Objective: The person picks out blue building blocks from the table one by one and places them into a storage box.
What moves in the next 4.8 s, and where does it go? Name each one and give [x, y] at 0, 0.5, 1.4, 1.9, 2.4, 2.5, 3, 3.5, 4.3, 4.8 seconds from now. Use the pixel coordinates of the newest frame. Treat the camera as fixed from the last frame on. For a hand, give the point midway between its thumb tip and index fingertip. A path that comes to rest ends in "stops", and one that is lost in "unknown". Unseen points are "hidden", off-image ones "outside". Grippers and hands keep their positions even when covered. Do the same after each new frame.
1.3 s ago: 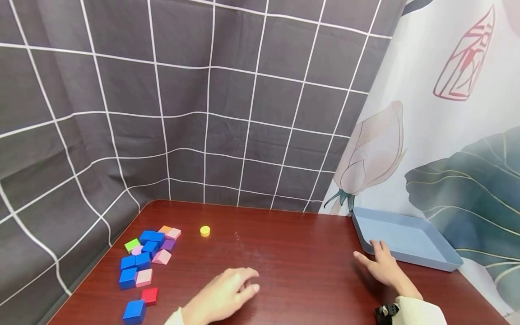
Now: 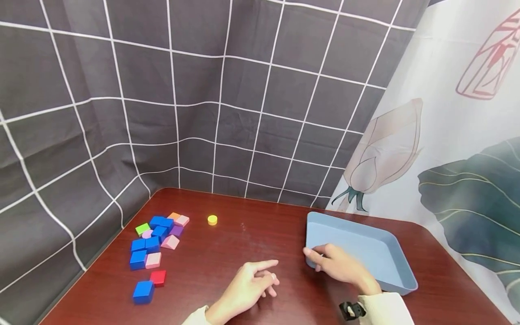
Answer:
light blue plastic tray: [360, 252] [317, 262] [281, 269] [277, 269] stops
left hand: [280, 271] [262, 263] [231, 258] [229, 258] [215, 250] [202, 247] [136, 258] [139, 261] [140, 255] [148, 252]
right hand: [313, 261] [270, 277] [335, 259] [332, 270] [328, 268] stops

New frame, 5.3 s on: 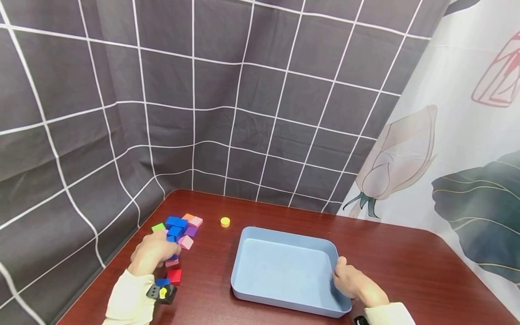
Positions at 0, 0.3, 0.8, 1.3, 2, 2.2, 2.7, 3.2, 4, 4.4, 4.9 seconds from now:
blue cube block: [172, 256] [174, 256] [177, 255] [184, 256] [197, 253] [204, 253] [217, 257] [221, 254] [227, 248] [236, 250] [247, 258]
left hand: [172, 251] [173, 251] [175, 249] [184, 251] [199, 257] [206, 257] [218, 261] [222, 259] [230, 254] [239, 257] [250, 266]

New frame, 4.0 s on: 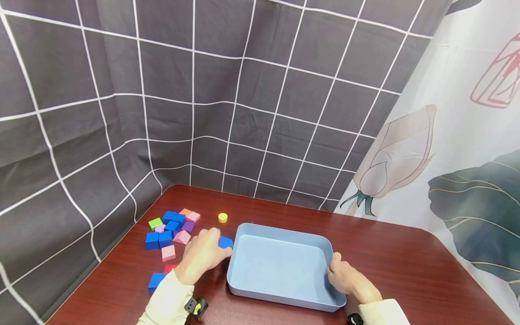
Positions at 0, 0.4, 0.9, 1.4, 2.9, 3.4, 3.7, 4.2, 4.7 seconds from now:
blue cube block: [225, 244] [234, 246] [245, 254] [250, 270] [247, 278] stops
left hand: [228, 249] [237, 253] [248, 262] [251, 278] [187, 234] [161, 234] [159, 239] [157, 248] [158, 244]

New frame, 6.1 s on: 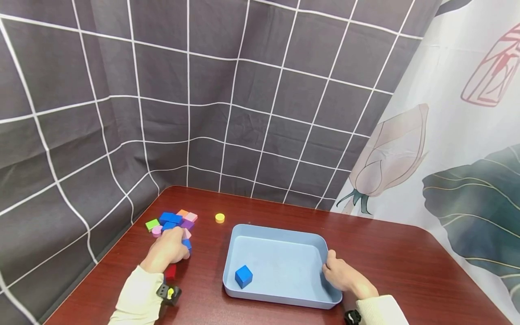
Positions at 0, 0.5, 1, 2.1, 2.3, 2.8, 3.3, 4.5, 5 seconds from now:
blue cube block: [186, 246] [200, 250] [209, 251] [237, 251] [248, 258] [263, 273] [262, 280] stops
left hand: [187, 251] [203, 255] [212, 255] [244, 253] [256, 261] [270, 276] [269, 285] [267, 291] [235, 247]

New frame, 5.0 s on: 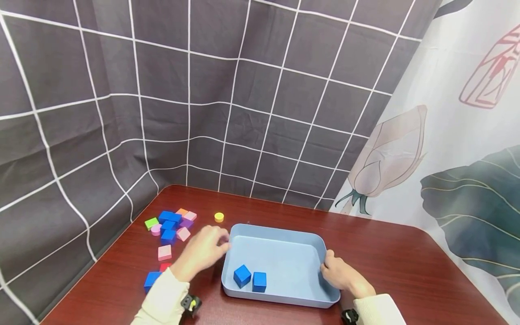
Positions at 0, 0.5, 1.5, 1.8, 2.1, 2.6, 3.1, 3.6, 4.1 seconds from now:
blue cube block: [168, 237] [169, 236] [171, 234] [172, 234] [174, 233] [180, 233] [196, 239] [212, 241] [218, 239]
left hand: [234, 245] [195, 231] [174, 233] [174, 233] [176, 234] [182, 233] [199, 239] [216, 242] [223, 239]

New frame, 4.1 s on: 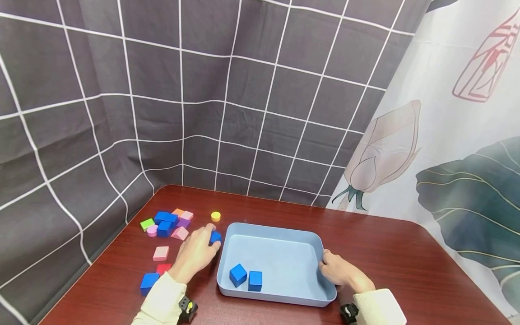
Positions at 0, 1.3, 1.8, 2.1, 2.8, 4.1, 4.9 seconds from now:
blue cube block: [214, 238] [233, 242] [242, 249] [248, 255] [270, 274] [260, 275] [260, 276]
left hand: [220, 238] [239, 242] [249, 250] [255, 254] [280, 277] [269, 278] [253, 254]

